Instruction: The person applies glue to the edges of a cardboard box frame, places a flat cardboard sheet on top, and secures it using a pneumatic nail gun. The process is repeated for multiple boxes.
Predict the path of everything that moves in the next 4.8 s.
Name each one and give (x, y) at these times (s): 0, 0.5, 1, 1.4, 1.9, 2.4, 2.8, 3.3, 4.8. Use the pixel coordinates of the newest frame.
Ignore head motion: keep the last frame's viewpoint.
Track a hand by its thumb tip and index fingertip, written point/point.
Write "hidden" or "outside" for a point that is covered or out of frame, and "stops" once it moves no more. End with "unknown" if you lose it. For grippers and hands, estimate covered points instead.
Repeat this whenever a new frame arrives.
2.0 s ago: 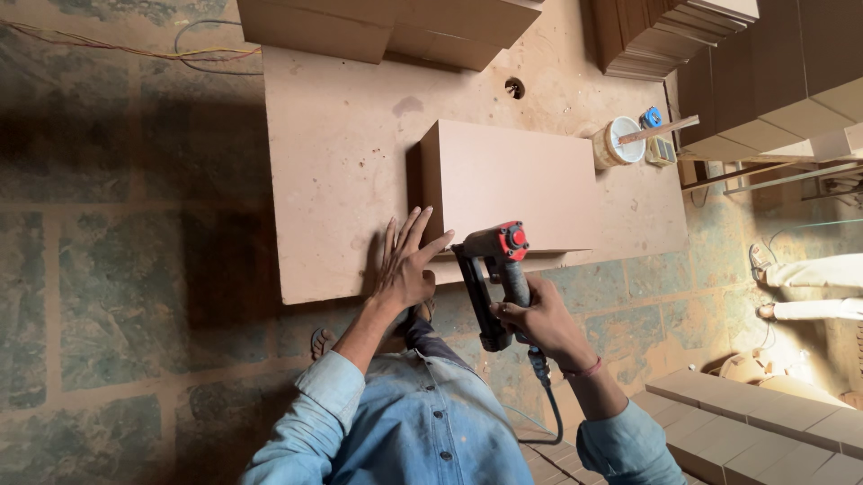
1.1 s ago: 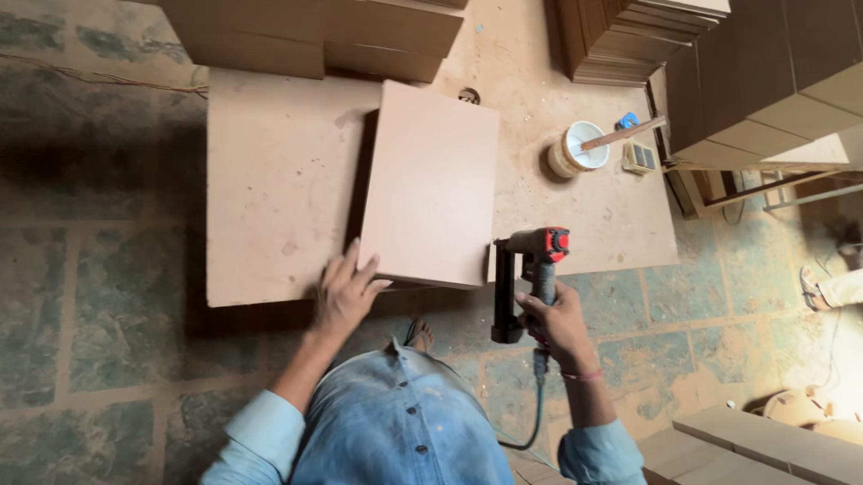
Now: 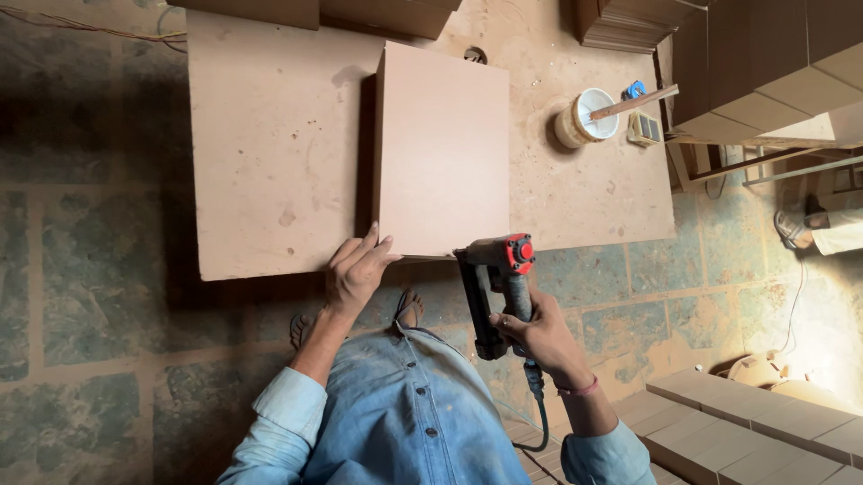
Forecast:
cardboard box frame: (442, 154) (447, 152) (447, 156) (449, 151) (452, 147) (452, 158) (462, 152) (449, 184) (453, 177)
red and black pneumatic nail gun: (496, 286) (478, 284) (446, 283) (504, 285) (504, 287) (502, 297) (580, 258) (575, 302) (512, 281)
left hand: (395, 256)/(387, 237) (391, 254)/(393, 237) (381, 254)/(397, 237) (385, 251)/(399, 235) (391, 250)/(398, 235) (424, 116)/(423, 71) (390, 189)/(372, 122) (469, 265)/(466, 243) (412, 245)/(401, 220)
right hand: (497, 319)/(495, 297) (476, 317)/(478, 298) (451, 317)/(452, 296) (499, 311)/(502, 288) (500, 315)/(502, 295) (493, 322)/(505, 321) (560, 275)/(564, 268) (563, 327)/(564, 314) (505, 312)/(509, 300)

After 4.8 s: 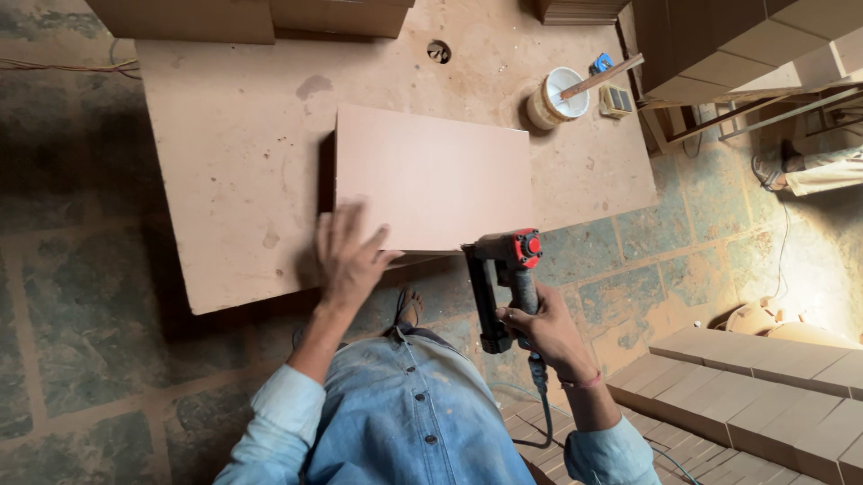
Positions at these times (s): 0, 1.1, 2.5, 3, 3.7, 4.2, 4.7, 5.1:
cardboard box frame: (431, 181) (441, 179) (427, 241) (467, 218) (391, 195) (355, 174) (345, 160) (354, 164)
red and black pneumatic nail gun: (503, 280) (428, 270) (605, 186) (597, 155) stops
wooden glue stick: (600, 78) (600, 78) (600, 78) (592, 92) (602, 110) (589, 149) (597, 157) (495, 162)
left hand: (400, 254)/(386, 231) (368, 246)/(372, 225) (379, 293)/(356, 272) (386, 266)/(421, 226) (303, 238)/(275, 206) (251, 171)/(224, 114) (401, 209)/(390, 228) (383, 212)/(372, 227)
right hand: (501, 311)/(504, 298) (433, 303)/(432, 280) (612, 189)/(602, 190) (600, 103)/(599, 78) (596, 123)/(601, 123) (584, 158)/(579, 166) (599, 171)/(589, 176) (498, 176)/(488, 159)

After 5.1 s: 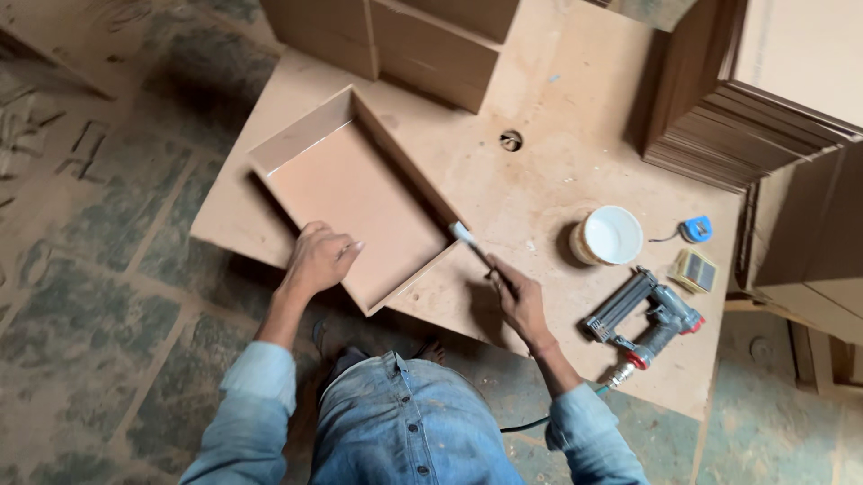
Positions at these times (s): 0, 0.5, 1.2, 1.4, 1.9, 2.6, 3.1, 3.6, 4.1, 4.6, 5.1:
cardboard box frame: (357, 195) (354, 195) (362, 211) (368, 226) (356, 216) (369, 214) (354, 196) (364, 197) (367, 214) (342, 207) (339, 200)
wooden glue stick: (484, 256) (466, 262) (452, 325) (445, 321) (382, 309) (321, 302) (357, 334) (284, 319) (431, 332) (393, 317) (310, 262)
left hand: (359, 244)/(347, 251) (358, 241)/(346, 252) (365, 288)/(351, 274) (385, 299)/(373, 289) (278, 193)/(297, 181) (311, 247)/(301, 235) (326, 246)/(326, 243) (299, 241)/(346, 187) (390, 301)/(390, 258) (273, 236)/(254, 200) (222, 215)/(212, 188)
right hand: (496, 277)/(494, 256) (490, 286)/(480, 260) (456, 346)/(470, 324) (453, 345)/(465, 325) (400, 340)/(403, 307) (347, 342)/(350, 305) (372, 357)/(378, 324) (304, 350)/(314, 309) (439, 349)/(459, 334) (406, 338)/(420, 313) (331, 297)/(347, 262)

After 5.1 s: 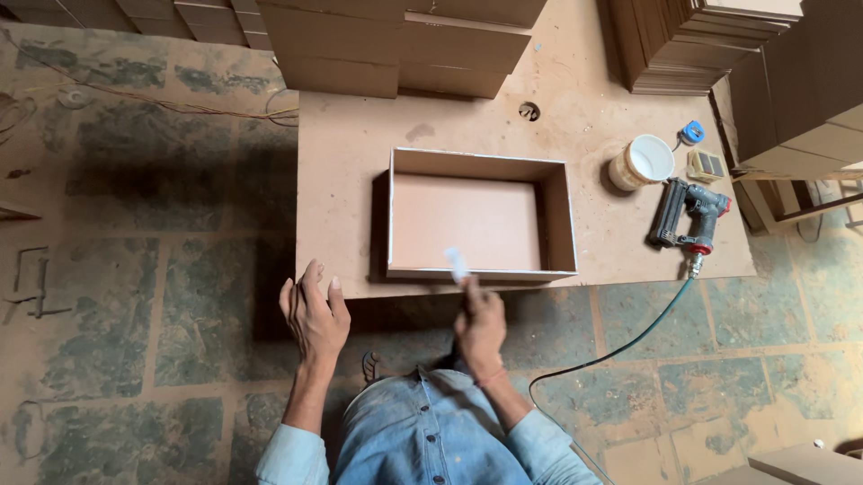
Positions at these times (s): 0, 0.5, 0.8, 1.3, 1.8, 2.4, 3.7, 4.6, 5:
cardboard box frame: (477, 216) (477, 216) (492, 221) (457, 192) (454, 197) (499, 182) (457, 193) (472, 185) (474, 183)
wooden glue stick: (467, 283) (540, 298) (660, 295) (668, 129) (697, 133) stops
flat cardboard sheet: (772, 2) (772, 2) (772, 2) (772, 2) outside (653, 115) (478, 180) (494, 169) (497, 167)
left hand: (336, 282)/(316, 260) (363, 274)/(376, 223) (377, 239)/(410, 224) (464, 301)/(455, 273) (477, 296)/(463, 280) (548, 282)/(513, 214) (434, 283)/(401, 246) (435, 284)/(411, 256) (433, 283)/(411, 260)
right hand: (462, 310)/(466, 272) (533, 325)/(529, 292) (647, 309)/(655, 291) (639, 141)/(644, 129) (663, 32)/(670, 23) (677, 220)/(680, 210) (510, 255)/(519, 232) (533, 267)/(530, 252) (538, 269)/(532, 252)

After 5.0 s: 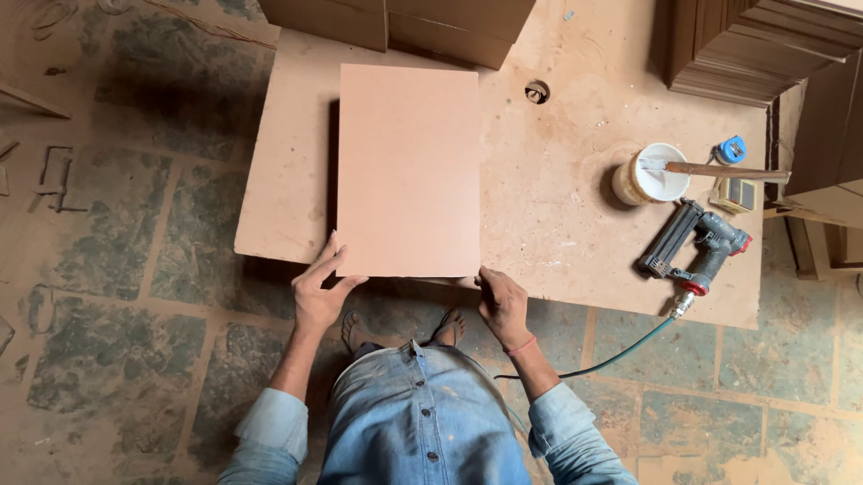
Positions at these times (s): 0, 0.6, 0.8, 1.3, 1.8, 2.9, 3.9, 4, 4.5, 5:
cardboard box frame: (406, 181) (406, 179) (409, 181) (405, 176) (401, 175) (410, 171) (416, 164) (422, 169) (437, 189) (463, 236)
red and black pneumatic nail gun: (694, 245) (694, 237) (692, 249) (559, 303) (481, 313) (384, 307) (371, 304) (375, 315) (456, 332) (557, 378)
flat cardboard sheet: (409, 172) (414, 172) (417, 175) (393, 169) (381, 171) (385, 168) (390, 160) (403, 165) (429, 184) (454, 231)
left hand: (363, 275)/(343, 245) (362, 278)/(343, 250) (366, 278)/(347, 249) (371, 270)/(353, 243) (377, 271)/(359, 245) (380, 270)/(374, 246) (359, 253)/(383, 232) (372, 209)/(388, 191) (373, 169)/(373, 122) (383, 280)/(375, 244)
right hand: (487, 285)/(480, 266) (687, 255)/(715, 264) (681, 263)/(686, 265) (565, 326)/(568, 302) (491, 340)/(504, 317) (414, 346)/(427, 321) (399, 343)/(414, 338) (401, 351)/(418, 351) (465, 356)/(474, 353) (547, 407)/(566, 380)

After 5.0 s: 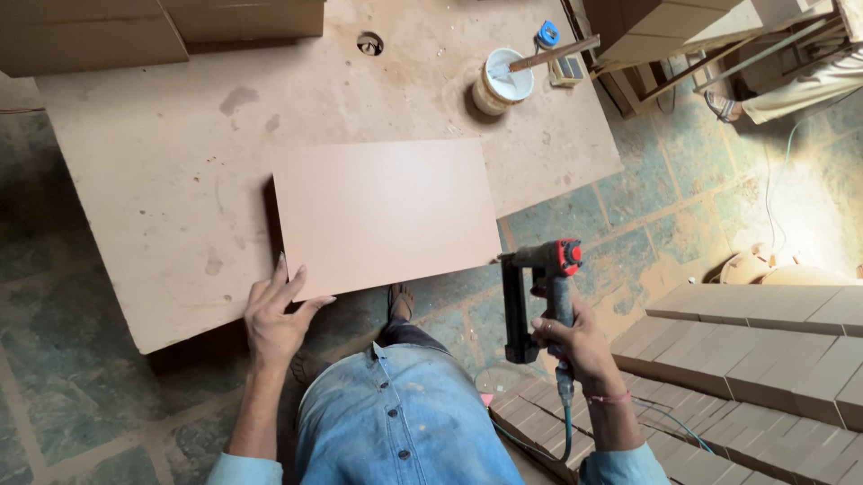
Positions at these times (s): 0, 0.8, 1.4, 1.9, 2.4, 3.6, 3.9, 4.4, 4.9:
red and black pneumatic nail gun: (539, 291) (533, 295) (487, 298) (460, 303) (440, 307) (401, 312) (375, 312) (372, 317) (426, 305)
left hand: (330, 297)/(302, 267) (331, 289)/(305, 258) (325, 288)/(308, 259) (325, 289)/(312, 262) (324, 289)/(312, 263) (327, 283)/(319, 260) (327, 279)/(319, 257) (322, 275)/(323, 258) (328, 174)/(319, 133)
right hand: (534, 320)/(534, 291) (527, 325)/(527, 301) (487, 336)/(491, 317) (461, 343)/(463, 323) (440, 347)/(439, 314) (401, 356)/(403, 326) (378, 354)/(388, 337) (378, 360)/(378, 331) (422, 338)/(422, 313)

